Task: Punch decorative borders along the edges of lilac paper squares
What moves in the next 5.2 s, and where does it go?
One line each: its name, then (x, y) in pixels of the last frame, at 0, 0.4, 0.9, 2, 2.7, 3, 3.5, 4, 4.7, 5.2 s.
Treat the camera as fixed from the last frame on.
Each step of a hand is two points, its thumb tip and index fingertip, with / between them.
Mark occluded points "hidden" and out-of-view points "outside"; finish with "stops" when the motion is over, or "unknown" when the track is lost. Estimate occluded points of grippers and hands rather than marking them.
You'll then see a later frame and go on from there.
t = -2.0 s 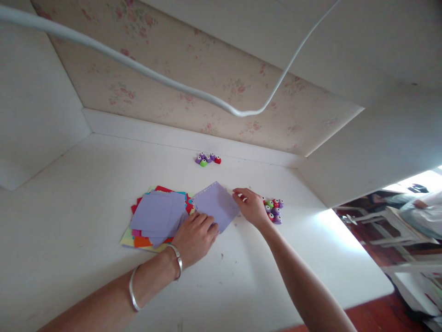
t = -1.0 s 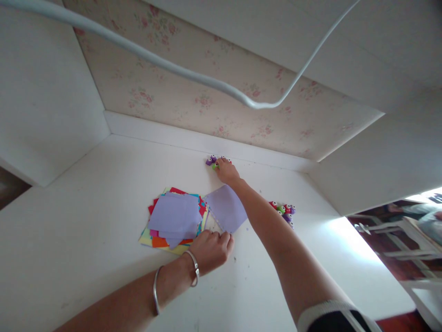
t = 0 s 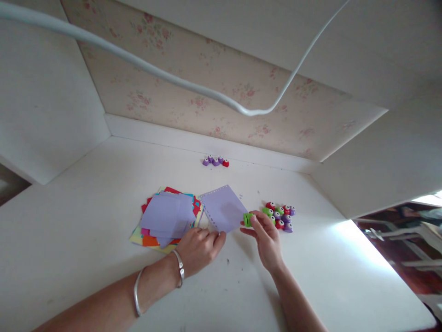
green craft punch: (248, 219) (246, 226) (241, 229) (235, 235) (234, 234) stops
right hand: (252, 218)/(250, 215) (253, 224)/(249, 220) (241, 229)/(243, 222) (240, 243)/(236, 232) (239, 240)/(239, 231) (238, 240)/(238, 232) (239, 239)/(239, 230) stops

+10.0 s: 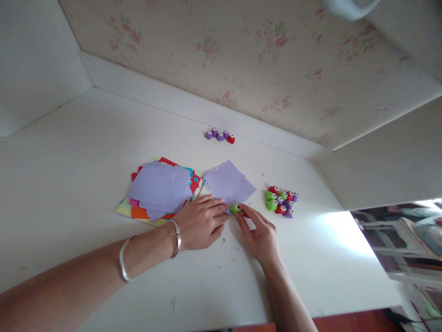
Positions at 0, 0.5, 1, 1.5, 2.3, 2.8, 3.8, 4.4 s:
green craft punch: (235, 208) (234, 209) (230, 209) (234, 209) (237, 216) (243, 219) (272, 212) (277, 209)
right hand: (239, 215)/(238, 205) (240, 216)/(234, 209) (239, 214)/(232, 213) (239, 213)/(231, 215) (238, 216)/(234, 207) (243, 220)/(244, 205) (266, 214)/(266, 205) (271, 211)/(270, 204)

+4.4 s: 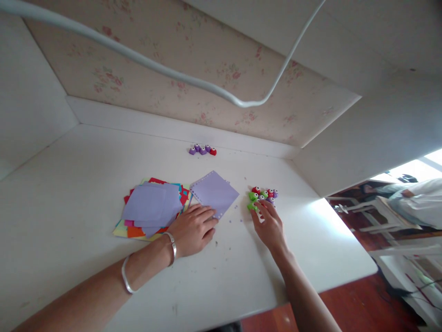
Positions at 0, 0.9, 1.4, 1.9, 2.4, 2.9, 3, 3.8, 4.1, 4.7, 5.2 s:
lilac paper square with punched edges: (214, 194) (213, 193) (205, 189) (206, 189) stops
red craft punch: (213, 151) (213, 151) (213, 151) (214, 153) (228, 175) (227, 210) (226, 210) (228, 212) (228, 211) stops
left hand: (215, 229)/(219, 223) (214, 229)/(219, 222) (213, 226)/(216, 213) (213, 224)/(215, 210) (210, 221)/(212, 215) (214, 230)/(218, 219) (215, 230)/(218, 216) (214, 230)/(219, 221) (215, 230)/(219, 221) (215, 230)/(216, 215) (215, 231)/(217, 214)
right hand: (254, 209)/(253, 204) (248, 202)/(245, 200) (218, 166)/(216, 161) (214, 154)/(211, 152) (230, 175)/(230, 170) (229, 211)/(227, 207) (228, 211)/(227, 207) (225, 220)/(220, 219) (223, 221)/(217, 215) (231, 213)/(228, 203) (230, 212)/(232, 205)

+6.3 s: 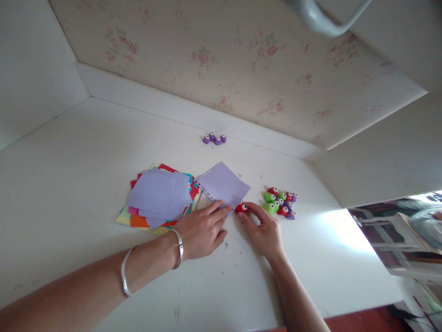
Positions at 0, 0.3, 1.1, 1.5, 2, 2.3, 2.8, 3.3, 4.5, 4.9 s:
lilac paper square with punched edges: (223, 185) (222, 186) (223, 187) (223, 186) (223, 186) (220, 185) (222, 194) (222, 198) (219, 194) (218, 195)
left hand: (227, 231)/(231, 216) (226, 232)/(230, 216) (227, 231)/(232, 218) (227, 231)/(231, 216) (227, 232)/(231, 218) (227, 232)/(234, 218) (226, 220)/(229, 214) (207, 215)/(208, 198) (233, 236)/(235, 217) (233, 236)/(235, 217)
right hand: (242, 212)/(243, 206) (242, 213)/(243, 205) (244, 213)/(242, 205) (244, 213)/(243, 206) (244, 213)/(243, 204) (244, 213)/(241, 206) (251, 212)/(245, 203) (252, 212)/(246, 203) (247, 212)/(243, 203) (249, 211)/(242, 203)

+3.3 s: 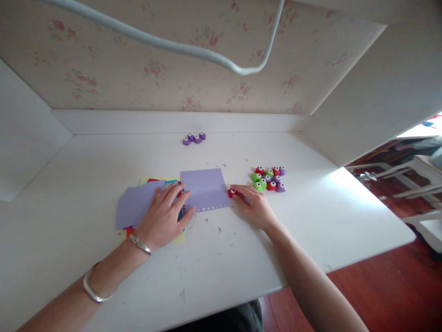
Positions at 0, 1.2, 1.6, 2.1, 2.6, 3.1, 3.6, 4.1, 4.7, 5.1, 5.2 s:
left hand: (194, 208)/(193, 194) (222, 221)/(223, 204) stops
right hand: (236, 195)/(229, 188) (232, 196)/(227, 189) (233, 195)/(226, 190) (232, 196)/(227, 190) (233, 195)/(231, 188) (231, 194)/(228, 192) (231, 189)/(231, 187) (227, 193)/(227, 196) (227, 194)/(234, 197) stops

